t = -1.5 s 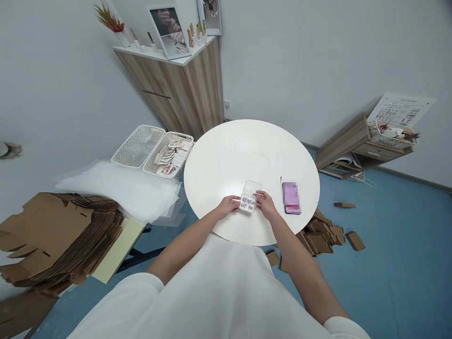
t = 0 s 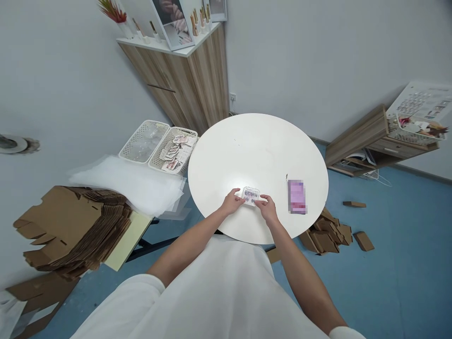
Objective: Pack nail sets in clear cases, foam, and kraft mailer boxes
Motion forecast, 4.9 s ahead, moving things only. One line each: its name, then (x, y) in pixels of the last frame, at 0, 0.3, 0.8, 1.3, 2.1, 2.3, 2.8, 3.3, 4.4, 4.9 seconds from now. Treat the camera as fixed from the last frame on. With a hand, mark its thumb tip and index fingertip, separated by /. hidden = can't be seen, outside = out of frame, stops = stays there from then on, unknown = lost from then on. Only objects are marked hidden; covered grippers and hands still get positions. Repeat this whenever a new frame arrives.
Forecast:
clear plastic case of press-on nails: (250, 196) (239, 193) (201, 179) (192, 170) (200, 162) stops
left hand: (245, 200)/(240, 190) (234, 203)/(233, 189) (197, 188)/(195, 177) (188, 179)/(186, 170) (196, 174)/(193, 163) (197, 174)/(193, 163) (186, 182)/(186, 173) (164, 205)/(161, 200) (144, 189)/(149, 188) (144, 191)/(148, 191)
right hand: (256, 201)/(260, 196) (244, 203)/(248, 188) (207, 187)/(209, 172) (196, 176)/(201, 164) (201, 170)/(208, 160) (201, 170)/(208, 160) (200, 169)/(207, 157) (178, 186)/(178, 179) (140, 187)/(144, 186) (131, 183)/(138, 182)

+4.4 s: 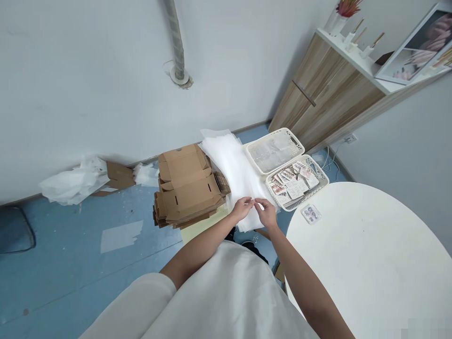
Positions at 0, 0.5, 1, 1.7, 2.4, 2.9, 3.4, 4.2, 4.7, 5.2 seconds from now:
clear plastic case of press-on nails: (311, 214) (311, 214) (311, 214) (311, 214) (311, 214) (311, 214) (311, 214) (311, 216) (336, 264) (337, 300)
white foam wrapping sheet: (240, 184) (241, 181) (270, 191) (331, 255) (333, 275) stops
left hand: (254, 202)/(253, 200) (255, 208)/(256, 209) (262, 212)/(249, 199) (309, 257)/(306, 236) (317, 274)/(318, 254) (316, 298)/(326, 289) (315, 284)/(325, 275) (300, 220)/(302, 207) (320, 264)/(327, 254) (321, 300)/(329, 289)
right hand: (256, 203)/(255, 201) (255, 197)/(257, 195) (296, 214)/(298, 214) (359, 321)/(360, 316) (346, 336)/(344, 321) (332, 320)/(339, 308) (333, 311)/(344, 304) (310, 234)/(315, 223) (333, 290)/(341, 276) (335, 334)/(343, 312)

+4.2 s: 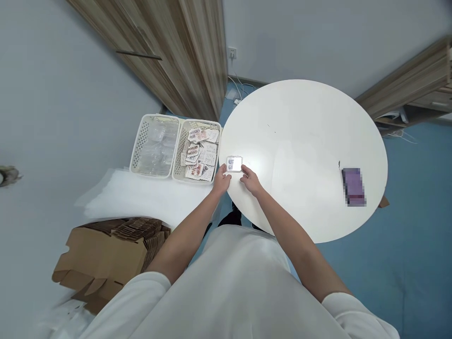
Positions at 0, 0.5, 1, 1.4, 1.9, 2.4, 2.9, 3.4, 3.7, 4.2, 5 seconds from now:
clear plastic case of press-on nails: (234, 164) (274, 179) (294, 197) (292, 199) (291, 203) (291, 203) (291, 203) (290, 204) (290, 212) (294, 207) (290, 201)
white foam wrapping sheet: (290, 179) (290, 179) (290, 179) (290, 179) (290, 179) (291, 181) (288, 181) (290, 183) (291, 188) (290, 187) (285, 187)
left hand: (230, 177)/(225, 164) (264, 192)/(265, 178) (284, 211)/(285, 197) (285, 213)/(285, 199) (282, 221)/(282, 212) (274, 215)/(278, 215) (273, 204)/(277, 198) (282, 215)/(288, 211) (285, 221)/(288, 214) (290, 210)/(287, 205) (275, 195)/(273, 193)
right hand: (242, 180)/(242, 165) (283, 199)/(282, 182) (306, 218)/(301, 200) (303, 218)/(300, 201) (297, 219)/(295, 217) (298, 225)/(298, 219) (302, 210)/(301, 208) (293, 216)/(294, 210) (293, 223)/(295, 217) (302, 211)/(300, 208) (309, 202)/(305, 198)

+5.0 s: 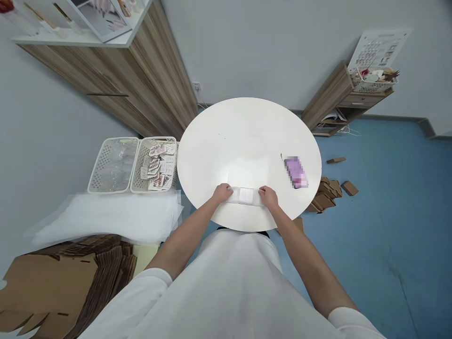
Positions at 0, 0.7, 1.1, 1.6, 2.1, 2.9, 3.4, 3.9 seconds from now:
white foam wrapping sheet: (246, 186) (246, 187) (246, 186) (244, 186) (249, 188) (244, 189) (241, 187) (236, 189)
left hand: (231, 192)/(231, 191) (239, 207)/(242, 196) (240, 197)/(239, 195) (230, 189)/(227, 191) (237, 192)/(235, 182) (245, 206)/(249, 193) (243, 208)/(248, 195) (231, 199)/(217, 192)
right hand: (261, 192)/(259, 191) (250, 209)/(248, 200) (251, 196)/(251, 194) (257, 187)/(254, 186) (267, 194)/(273, 186) (256, 186)/(257, 185) (251, 190)/(250, 184) (245, 200)/(244, 189)

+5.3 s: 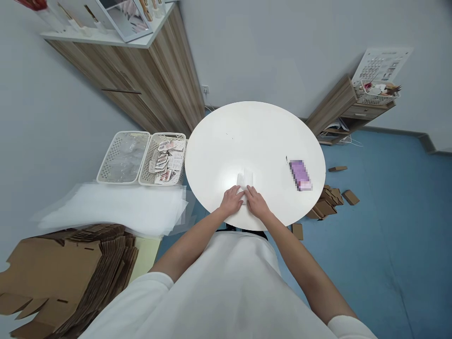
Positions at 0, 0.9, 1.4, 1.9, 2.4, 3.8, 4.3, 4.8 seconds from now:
white foam wrapping sheet: (244, 189) (244, 191) (245, 188) (239, 187) (205, 166) (196, 158) stops
left hand: (242, 202)/(246, 193) (239, 197)/(240, 195) (238, 191)/(235, 188) (233, 195)/(232, 192) (202, 176)/(198, 170) (196, 198)/(195, 193) (175, 219)/(173, 212) (100, 274)/(95, 268)
right hand: (249, 202)/(244, 192) (249, 194)/(248, 196) (252, 196)/(255, 188) (247, 195)/(247, 190) (211, 176)/(213, 169) (209, 193)/(209, 189) (184, 207)/(185, 204) (113, 243)/(103, 238)

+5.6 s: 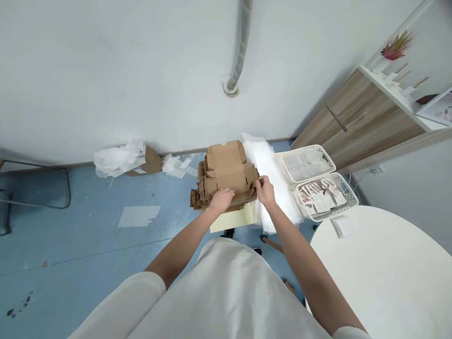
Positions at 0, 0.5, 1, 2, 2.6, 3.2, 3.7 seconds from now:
flat kraft mailer box blank: (230, 169) (230, 166) (247, 172) (389, 317) (371, 324) (375, 326) (370, 317)
left hand: (234, 195)/(234, 198) (232, 190)/(233, 190) (248, 202)/(250, 202) (343, 286)/(343, 280) (341, 296)/(340, 288) (337, 320)/(346, 320) (335, 306)/(334, 315)
right hand: (258, 183)/(258, 179) (247, 206)/(247, 201) (272, 188)/(271, 185) outside outside outside outside/(397, 338)

